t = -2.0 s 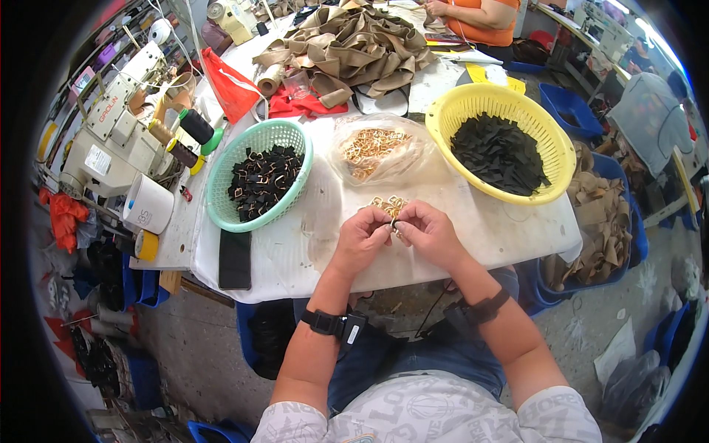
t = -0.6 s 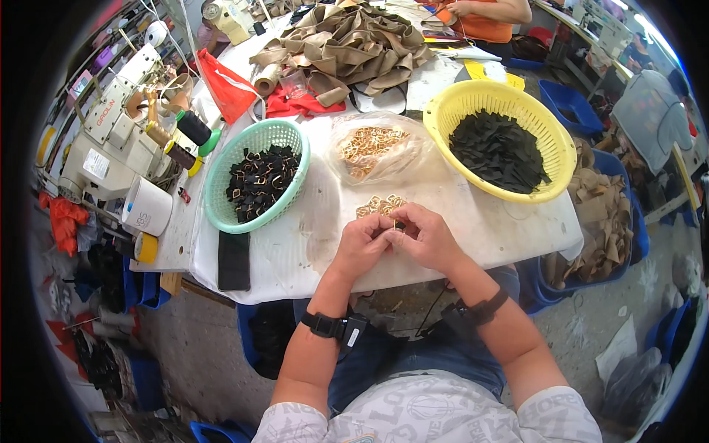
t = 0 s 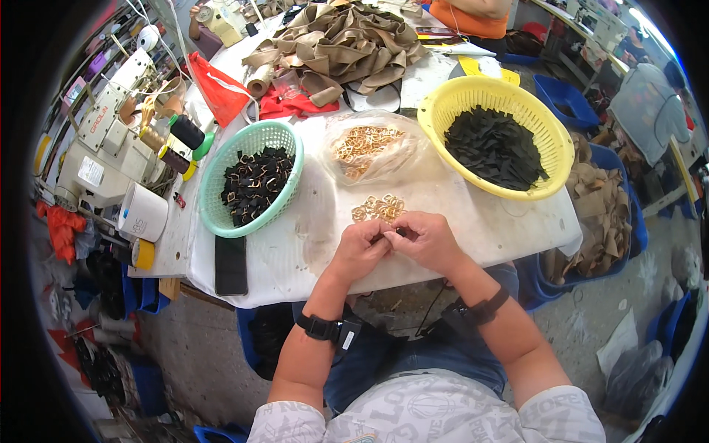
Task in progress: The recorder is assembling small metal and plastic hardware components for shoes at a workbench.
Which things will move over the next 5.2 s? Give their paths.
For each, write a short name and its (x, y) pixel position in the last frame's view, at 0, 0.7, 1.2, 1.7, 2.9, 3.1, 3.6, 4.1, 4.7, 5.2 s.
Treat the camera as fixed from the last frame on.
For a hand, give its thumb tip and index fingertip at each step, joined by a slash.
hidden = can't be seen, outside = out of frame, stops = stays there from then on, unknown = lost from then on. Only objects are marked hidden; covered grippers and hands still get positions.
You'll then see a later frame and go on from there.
black strap with gold buckle: (400, 231) (392, 232) (393, 232) (394, 226) (246, 171) hidden hidden hidden hidden hidden
short black strap: hidden hidden hidden hidden hidden hidden hidden hidden (475, 159) (401, 212)
left hand: (393, 237)/(392, 239) (389, 238)/(390, 239) (391, 239)/(392, 237) (389, 231)/(390, 230) (249, 165)/(246, 174) (247, 167)/(242, 178) (353, 200)/(356, 206) (357, 208)/(359, 212) (379, 234)/(383, 225) (379, 222)/(380, 218)
right hand: (390, 236)/(394, 229) (394, 240)/(393, 226) (398, 225)/(399, 232) (401, 218)/(399, 225) (408, 206)/(406, 217) (410, 205)/(408, 215) (430, 200)/(434, 205) (531, 168)/(530, 167) (477, 158)/(479, 152) (409, 218)/(402, 212)

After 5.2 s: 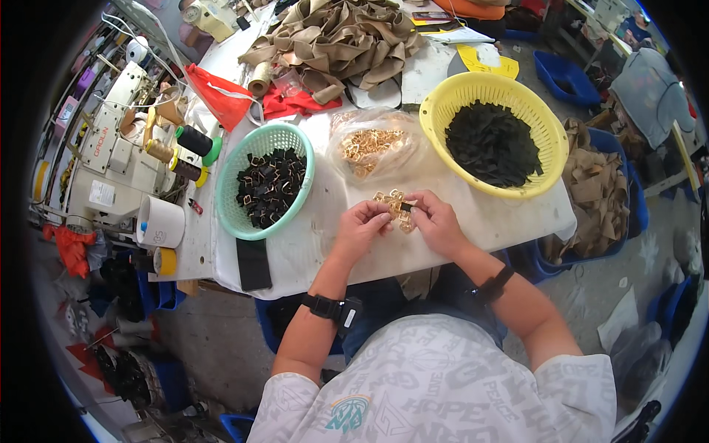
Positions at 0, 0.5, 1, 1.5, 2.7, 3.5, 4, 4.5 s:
short black strap: (408, 206) (416, 221) (418, 218) (421, 218) (418, 221) (407, 220) (410, 214) (416, 223)
gold metal buckle: (393, 212) (397, 219) (400, 219) (403, 219) (404, 222) (400, 221) (402, 216) (406, 215)
left hand: (388, 215)/(388, 212) (391, 214)/(395, 209) (393, 218)/(397, 211) (397, 223)/(400, 215) (398, 222)/(403, 216) (398, 222)/(398, 224) (393, 210)/(393, 212) (400, 217)/(399, 218)
right hand: (415, 211)/(408, 205) (409, 220)/(407, 213) (410, 218)/(409, 215) (410, 216)/(410, 215) (407, 219)/(407, 218) (407, 220)/(408, 217) (412, 215)/(413, 212) (410, 220)/(415, 221)

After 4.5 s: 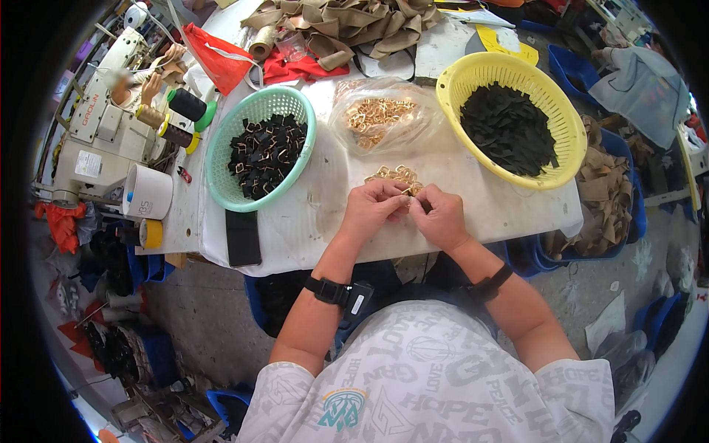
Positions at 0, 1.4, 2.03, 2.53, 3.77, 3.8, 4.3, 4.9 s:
short black strap: (421, 203) (410, 200) (410, 202) (406, 196) (406, 192) (406, 192) (406, 199) (410, 201)
gold metal buckle: (411, 194) (398, 199) (399, 201) (398, 196) (396, 192) (396, 192) (401, 199) (400, 201)
left hand: (404, 195)/(403, 196) (393, 194)/(395, 198) (396, 198)/(396, 193) (394, 194)/(397, 189) (394, 188)/(394, 185) (394, 189)/(395, 185) (397, 195)/(400, 191) (398, 195)/(397, 193)
right hand: (415, 200)/(420, 201) (407, 207)/(407, 193) (408, 209)/(408, 196) (413, 202)/(411, 187) (424, 191)/(418, 183) (421, 193)/(416, 183) (411, 201)/(407, 193) (407, 207)/(403, 192)

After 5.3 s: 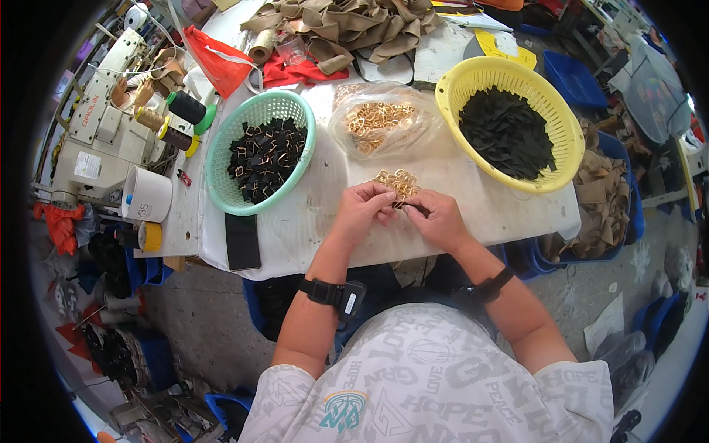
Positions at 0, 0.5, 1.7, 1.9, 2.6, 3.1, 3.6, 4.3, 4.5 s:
short black strap: (409, 206) (407, 202) (410, 206) (409, 205) (407, 199) (405, 198) (405, 198) (393, 203) (393, 202)
right hand: (409, 209)/(407, 202) (407, 209)/(406, 194) (408, 213)/(408, 199) (408, 212)/(407, 198) (425, 194)/(419, 188) (424, 192)/(418, 189) (422, 195)/(415, 190) (404, 198)/(401, 200) (401, 198)/(398, 200)

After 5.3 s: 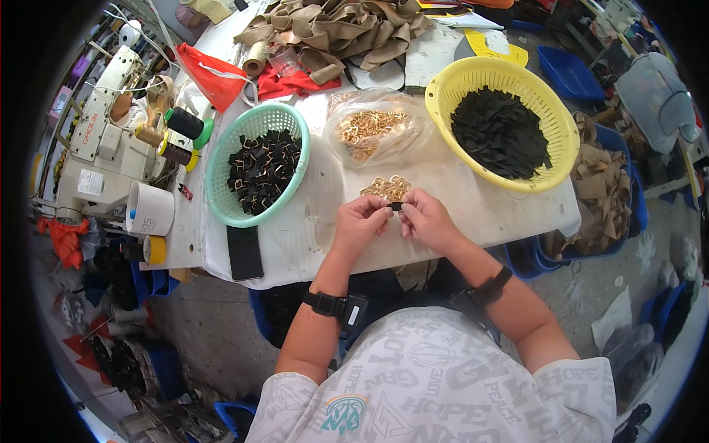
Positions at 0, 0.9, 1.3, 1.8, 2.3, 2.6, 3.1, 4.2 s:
short black strap: (395, 206) (399, 205) (399, 208) (397, 213) (395, 214) (395, 214) (396, 216) (377, 197)
gold metal buckle: (399, 206) (395, 205) (396, 209) (396, 212) (395, 213) (394, 213) (395, 216) (377, 197)
left hand: (389, 208)/(389, 207) (389, 208)/(395, 198) (390, 212)/(394, 202) (390, 216)/(394, 210) (390, 216)/(393, 213) (390, 215)/(392, 212) (396, 221)/(397, 217) (376, 201)/(377, 202)
right hand: (403, 206)/(402, 207) (408, 203)/(405, 206) (406, 207)/(404, 209) (403, 212)/(402, 214) (401, 211)/(402, 210) (402, 213)/(401, 213) (409, 218)/(407, 213) (411, 218)/(421, 205)

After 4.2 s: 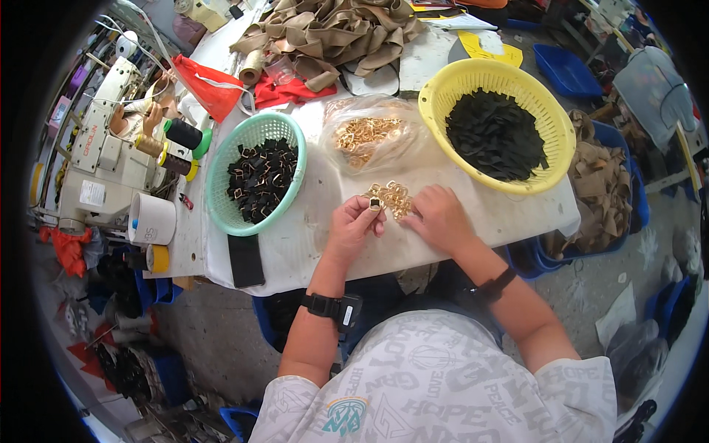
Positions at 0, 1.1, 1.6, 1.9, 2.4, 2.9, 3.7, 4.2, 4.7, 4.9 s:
short black strap: (374, 203) hidden (398, 220) stops
gold metal buckle: (374, 203) hidden hidden hidden hidden (394, 220) stops
left hand: (374, 207)/(375, 208) (391, 219)/(391, 221) (394, 223)/(394, 225) (397, 224)/(398, 226) (397, 230)/(398, 230) (393, 224)/(394, 226) (398, 231)/(398, 228) (394, 221)/(394, 225) (396, 226)/(397, 226) (399, 224)/(397, 230)
right hand: (409, 223)/(418, 210) (391, 227)/(393, 211) (393, 230)/(393, 216) (395, 228)/(397, 217) (398, 228)/(402, 217) (411, 221)/(399, 206) (406, 214)/(402, 212) (403, 212)/(400, 215) (403, 207)/(405, 214) (402, 208)/(406, 214)

